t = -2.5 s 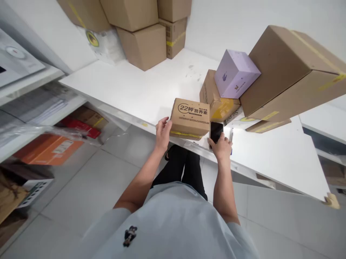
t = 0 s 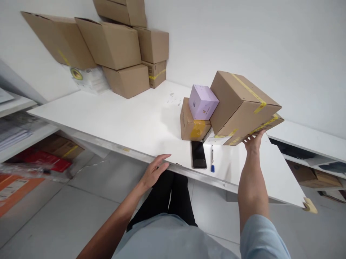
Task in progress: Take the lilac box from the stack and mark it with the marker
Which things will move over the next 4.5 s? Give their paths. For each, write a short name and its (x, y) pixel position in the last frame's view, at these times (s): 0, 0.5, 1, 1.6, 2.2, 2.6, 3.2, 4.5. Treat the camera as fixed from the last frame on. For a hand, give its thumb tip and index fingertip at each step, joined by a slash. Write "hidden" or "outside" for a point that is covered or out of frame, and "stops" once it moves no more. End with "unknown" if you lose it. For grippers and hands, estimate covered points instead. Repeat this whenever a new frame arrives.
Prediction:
lilac box: (203, 102) (199, 98) (197, 94) (140, 139) (171, 154) stops
small printed cardboard box: (265, 126) (258, 124) (250, 133) stops
left hand: (169, 162)/(172, 155) (204, 110)/(205, 96) (209, 104)/(205, 94) (121, 135)/(121, 137) (157, 138)/(159, 137) (163, 168)/(156, 145) (154, 155)/(149, 140) (160, 150)/(162, 147)
right hand: (267, 130)/(253, 129) (262, 132)/(250, 131) (282, 180)/(265, 173) (238, 177)/(228, 175) (175, 168)/(180, 156) (176, 167)/(181, 155) (181, 160)/(186, 151) (180, 159)/(185, 150)

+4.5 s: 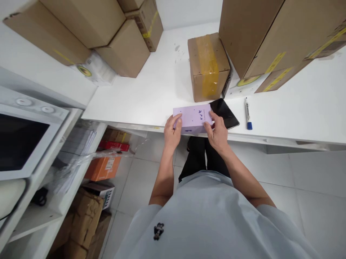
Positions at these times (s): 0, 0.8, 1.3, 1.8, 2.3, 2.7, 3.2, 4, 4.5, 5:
lilac box: (192, 119) (192, 119) (192, 119) (192, 120) (193, 119) (193, 121) (191, 122) (192, 113) (192, 113) (187, 114)
left hand: (181, 120)/(182, 115) (187, 133)/(170, 112) (185, 129)/(178, 118) (185, 129)/(177, 117) (184, 130)/(174, 117) (184, 131)/(176, 118) (182, 126)/(177, 120) (179, 117)/(178, 111) (175, 118)/(177, 115) (180, 122)/(169, 116)
right hand: (205, 123)/(208, 112) (204, 123)/(208, 112) (205, 123)/(208, 113) (206, 128)/(209, 112) (205, 132)/(207, 119) (205, 132)/(208, 121) (205, 131)/(206, 121) (206, 114)/(205, 112) (204, 114)/(206, 115) (207, 113)/(208, 105)

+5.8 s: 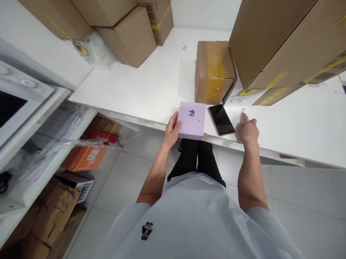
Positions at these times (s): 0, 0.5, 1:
white marker with blue cap: (243, 115) (252, 119) (214, 109)
left hand: (181, 121)/(178, 111) (185, 124)/(183, 115) (207, 133)/(202, 124)
right hand: (240, 124)/(243, 114) (239, 115)/(243, 112) (206, 101)/(207, 103)

